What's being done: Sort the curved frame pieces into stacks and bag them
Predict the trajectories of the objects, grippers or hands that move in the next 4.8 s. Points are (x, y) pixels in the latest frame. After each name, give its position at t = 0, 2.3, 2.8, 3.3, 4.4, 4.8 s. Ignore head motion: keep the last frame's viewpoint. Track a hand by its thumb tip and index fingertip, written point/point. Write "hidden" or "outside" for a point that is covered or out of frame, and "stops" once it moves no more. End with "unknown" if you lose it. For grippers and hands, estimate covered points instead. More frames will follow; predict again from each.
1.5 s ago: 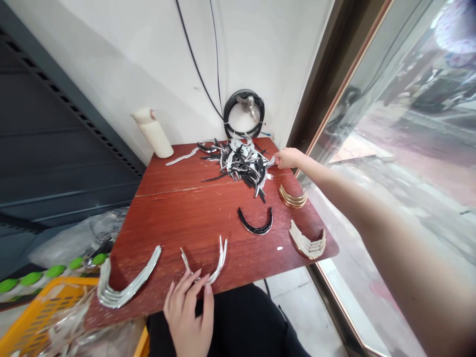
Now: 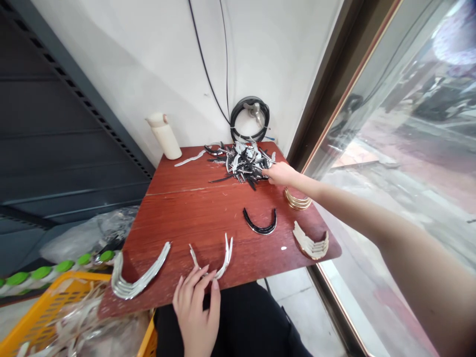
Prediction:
right hand: (271, 179)/(265, 176) (236, 130)/(238, 129) (231, 129)/(234, 130) (247, 183)/(248, 169) (266, 174)/(278, 174) (254, 176)/(259, 171)

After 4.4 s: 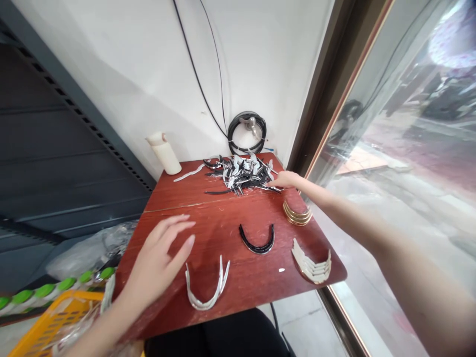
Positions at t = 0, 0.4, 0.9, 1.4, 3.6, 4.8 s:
pile of black and silver frame pieces: (244, 174) (242, 172) (237, 172) (237, 172) (233, 180) (238, 179)
left hand: (190, 240)/(192, 228) (219, 195)/(220, 188) (219, 184)/(228, 174) (209, 185)/(216, 174) (208, 165)/(211, 168) (187, 179)/(182, 178)
right hand: (265, 187)/(278, 186) (253, 189)/(258, 184) (242, 185)/(242, 179) (265, 186)/(262, 182) (226, 157)/(229, 161) (199, 167)/(200, 165)

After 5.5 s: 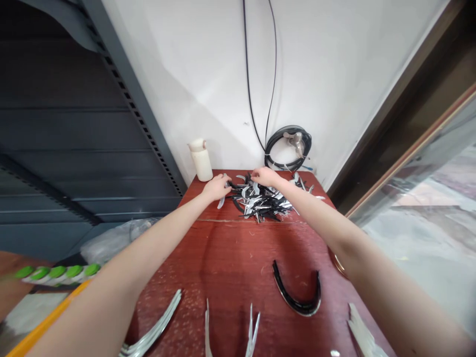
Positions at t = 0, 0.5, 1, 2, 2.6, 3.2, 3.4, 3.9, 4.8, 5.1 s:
pile of black and silver frame pieces: (266, 198) (266, 199) (268, 196) hidden (276, 196) (274, 201) stops
black curved piece with gray tip: (232, 184) (234, 175) (228, 177) (228, 185) hidden hidden hidden (223, 195) stops
silver curved frame piece: hidden hidden hidden hidden hidden (239, 182) (240, 182) (235, 171) (234, 181) (242, 226)
silver curved frame piece: hidden hidden hidden hidden hidden (258, 181) (258, 171) (265, 174) (268, 180) (275, 189)
left hand: (230, 188)/(231, 184) (232, 183)/(232, 179) (226, 186)/(225, 184) (230, 192)/(227, 191) (237, 190)/(237, 188) (240, 190)/(237, 188) (242, 190)/(238, 187) (234, 179)/(232, 178) (229, 190)/(226, 190) (235, 236)/(233, 236)
right hand: (252, 178)/(252, 178) (255, 173)/(253, 171) (240, 181)/(246, 178) unknown

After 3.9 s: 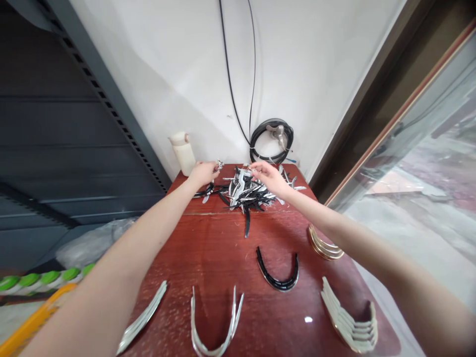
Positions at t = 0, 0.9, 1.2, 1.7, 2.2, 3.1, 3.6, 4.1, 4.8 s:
silver curved frame piece: (219, 165) (217, 174) (226, 218) (216, 246) (217, 246) (225, 254) (228, 254) (223, 252) (222, 252)
silver curved frame piece: (248, 167) (251, 173) (256, 180) (210, 229) (215, 230) (224, 224) (228, 223) (233, 220) (228, 225)
left hand: (219, 173)/(217, 172) (212, 183)/(209, 183) (219, 227)/(217, 228) (205, 245)/(206, 240) (212, 247)/(214, 242) (215, 254)/(216, 251) (230, 247)/(230, 247) (219, 239)/(222, 237) (219, 241)/(221, 244)
right hand: (254, 174)/(250, 174) (253, 174)/(253, 174) (263, 185)/(255, 183) (220, 230)/(217, 230) (225, 234)/(224, 234) (231, 225)/(232, 228) (235, 223)/(237, 224) (234, 211)/(232, 217) (234, 226)/(231, 225)

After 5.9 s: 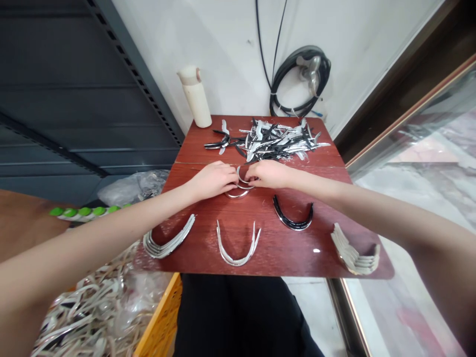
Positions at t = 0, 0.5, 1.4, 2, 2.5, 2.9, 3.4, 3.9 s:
silver curved frame piece: (237, 195) (237, 195) (241, 203) (229, 177) (235, 198) (236, 195) (245, 192) (245, 191)
silver curved frame piece: (241, 178) (238, 181) (234, 181) (235, 181) (235, 182) (235, 182) (243, 182) (236, 167)
left hand: (237, 186)/(236, 185) (230, 183)/(230, 182) (234, 205)/(231, 205) (239, 188)/(237, 188) (241, 191)/(236, 200) (236, 181)/(225, 190) (240, 195)/(241, 184) (236, 194)/(235, 194)
right hand: (251, 182)/(247, 183) (249, 184)/(245, 184) (247, 184)/(243, 185) (238, 183)/(235, 184) (241, 198)/(242, 197) (250, 193)/(247, 191) (255, 177)/(249, 180) (250, 168)/(246, 170)

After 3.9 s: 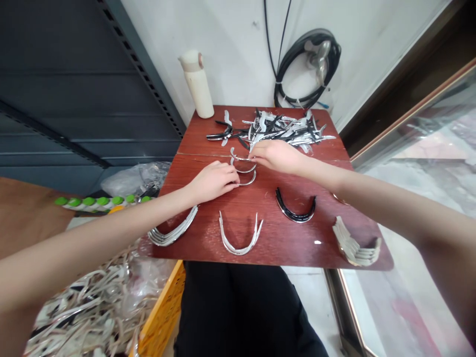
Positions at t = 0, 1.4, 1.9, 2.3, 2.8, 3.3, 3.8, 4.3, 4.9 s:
silver curved frame piece: (248, 182) (230, 165) (245, 173) (245, 172) (238, 173) (234, 180) (236, 186) (218, 169) (201, 140)
silver curved frame piece: (239, 159) (254, 138) (261, 162) (238, 196) (235, 192) (235, 192) (238, 191) (220, 171) (203, 141)
silver curved frame piece: (244, 172) (244, 172) (244, 172) (247, 170) (239, 171) (235, 177) (235, 182) (216, 164) (198, 134)
left hand: (238, 185)/(237, 186) (223, 171)/(223, 170) (238, 170)/(243, 173) (238, 173)/(238, 172) (234, 177)/(235, 173) (229, 181)/(231, 181) (237, 196)/(237, 185) (215, 173)/(211, 173) (201, 141)/(201, 142)
right hand: (253, 160)/(249, 162) (261, 149)/(261, 150) (274, 172)/(272, 172) (252, 196)/(252, 196) (249, 167)/(245, 167) (246, 173)/(243, 174) (251, 175)/(245, 173) (241, 157)/(237, 156) (225, 134)/(222, 134)

